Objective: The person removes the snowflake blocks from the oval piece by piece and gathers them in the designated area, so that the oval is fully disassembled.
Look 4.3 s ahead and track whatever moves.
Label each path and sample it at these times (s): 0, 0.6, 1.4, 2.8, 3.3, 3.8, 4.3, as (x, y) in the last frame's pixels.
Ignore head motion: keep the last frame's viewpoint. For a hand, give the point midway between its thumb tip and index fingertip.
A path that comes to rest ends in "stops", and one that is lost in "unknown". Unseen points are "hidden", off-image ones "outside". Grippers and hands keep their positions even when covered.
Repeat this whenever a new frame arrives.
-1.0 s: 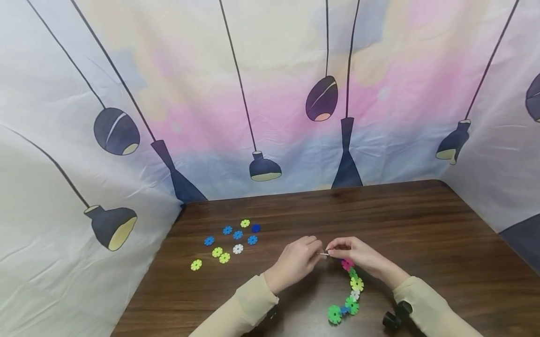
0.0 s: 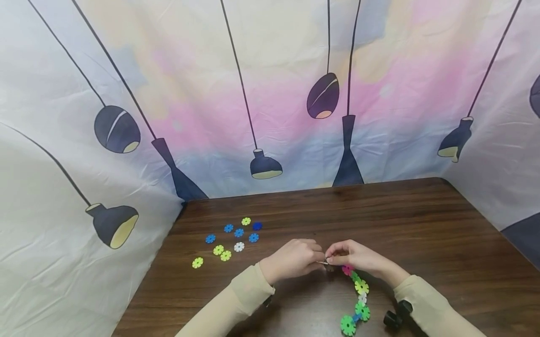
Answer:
multicolored chain of snowflake blocks: (362, 294) (358, 290) (356, 289) (354, 290) (353, 290) stops
white snowflake block: (323, 263) (306, 242) (268, 210) (265, 216) stops
left hand: (318, 268) (304, 247) (261, 212) (255, 215) (256, 213) (263, 203) (277, 217)
right hand: (321, 262) (323, 254) (324, 250) (324, 252) (324, 250) stops

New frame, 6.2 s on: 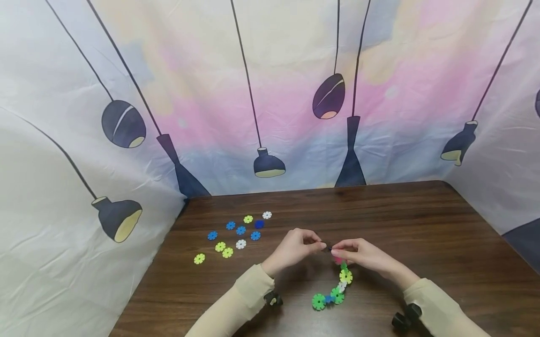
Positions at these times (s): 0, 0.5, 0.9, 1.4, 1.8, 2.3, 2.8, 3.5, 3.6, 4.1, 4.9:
multicolored chain of snowflake blocks: (343, 283) (343, 283) (342, 284) (338, 280) (336, 288) (334, 284) (331, 289) (332, 282) (332, 280) (332, 277) (338, 276)
dark brown snowflake block: (327, 246) (324, 248) (324, 248) (322, 246) (321, 253) (320, 253) (319, 259) (309, 242) (301, 234) (265, 215) (215, 231)
dark blue snowflake block: (331, 251) (327, 251) (328, 251) (327, 249) (327, 256) (327, 255) (325, 261) (328, 252) (330, 250) (329, 247) (339, 246)
pink snowflake block: (338, 259) (338, 260) (339, 261) (338, 258) (336, 256) (336, 255) (335, 261) (338, 255) (340, 253) (339, 248) (348, 248)
left hand: (319, 248) (318, 253) (318, 252) (316, 250) (315, 255) (314, 254) (312, 259) (302, 244) (295, 237) (258, 218) (209, 227)
right hand: (326, 253) (322, 255) (324, 257) (323, 255) (323, 260) (322, 261) (320, 266) (323, 258) (323, 256) (324, 252) (333, 250)

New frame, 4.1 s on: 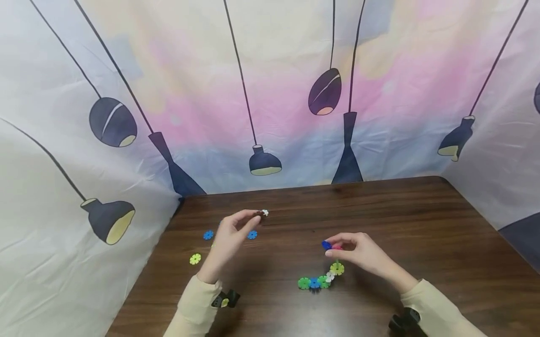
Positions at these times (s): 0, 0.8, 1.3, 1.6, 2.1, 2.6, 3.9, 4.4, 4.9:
dark brown snowflake block: (261, 215) (211, 232) (212, 257) (212, 265) (213, 267) (212, 268) hidden (212, 268) (212, 268)
left hand: (254, 218) (204, 228) (204, 255) (204, 265) (203, 266) (202, 263) (253, 236) (294, 243) (312, 254)

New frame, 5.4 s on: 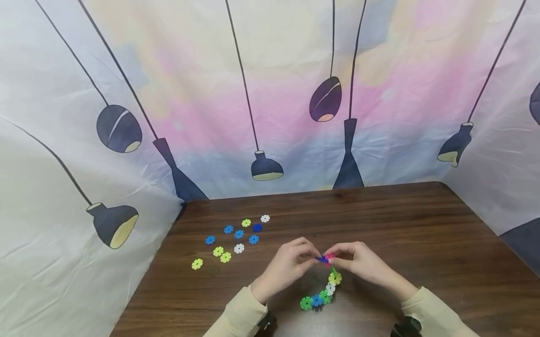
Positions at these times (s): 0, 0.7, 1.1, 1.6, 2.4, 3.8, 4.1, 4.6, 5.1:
multicolored chain of snowflake blocks: (329, 289) (330, 292) (331, 293) (334, 286) (333, 272) (335, 270) (334, 271) (334, 268) (330, 266)
dark blue snowflake block: (322, 260) (322, 262) (322, 262) (311, 250) (241, 245) (240, 268) stops
pink snowflake block: (330, 258) (329, 261) (329, 263) (332, 259) (337, 249) (336, 246) (335, 246) (334, 244) (325, 242)
left hand: (313, 262) (312, 264) (311, 264) (303, 252) (231, 246) (231, 266) (236, 259) (263, 239) (287, 235)
right hand: (321, 262) (320, 264) (321, 265) (324, 259) (330, 250) (336, 247) (334, 247) (332, 245) (324, 242)

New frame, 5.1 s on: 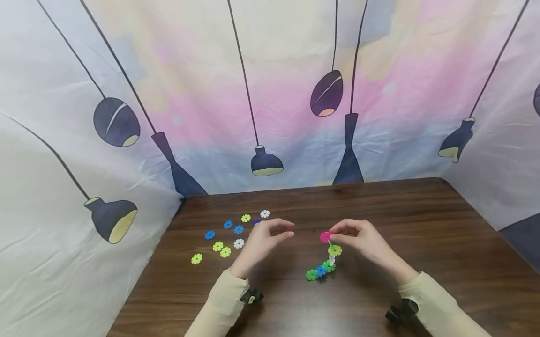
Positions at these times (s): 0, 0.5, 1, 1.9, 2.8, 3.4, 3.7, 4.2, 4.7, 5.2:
multicolored chain of snowflake blocks: (331, 261) (325, 260) (319, 261) (323, 261) (324, 262) (326, 260) (332, 255) stops
pink snowflake block: (326, 238) (315, 238) (313, 237) (309, 237) (310, 242) (309, 239) (279, 216) (255, 205) (263, 231) (261, 246)
left hand: (288, 231) (303, 240) (306, 241) (306, 242) (306, 249) (305, 242) (275, 220) (250, 208) (257, 235) (253, 248)
right hand: (324, 238) (315, 238) (311, 239) (307, 246) (309, 252) (309, 249) (315, 243) (319, 237) stops

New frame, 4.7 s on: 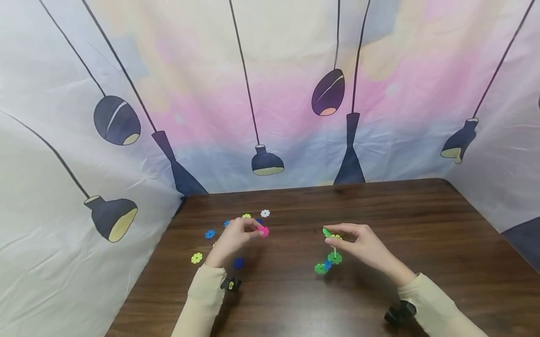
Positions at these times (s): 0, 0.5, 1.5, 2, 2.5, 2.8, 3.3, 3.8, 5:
multicolored chain of snowflake blocks: (333, 254) (334, 253) (334, 249) (334, 251) (333, 257) (330, 264) (328, 271) (324, 263) (330, 270)
pink snowflake block: (263, 231) (261, 246) stops
left hand: (257, 235) (253, 248) (253, 247) (266, 237) (288, 238) (298, 247) (304, 255) (300, 247) (304, 253)
right hand: (320, 236) (321, 235) (323, 235) (322, 238) (318, 244) (313, 250) (309, 255) (309, 246) (309, 253)

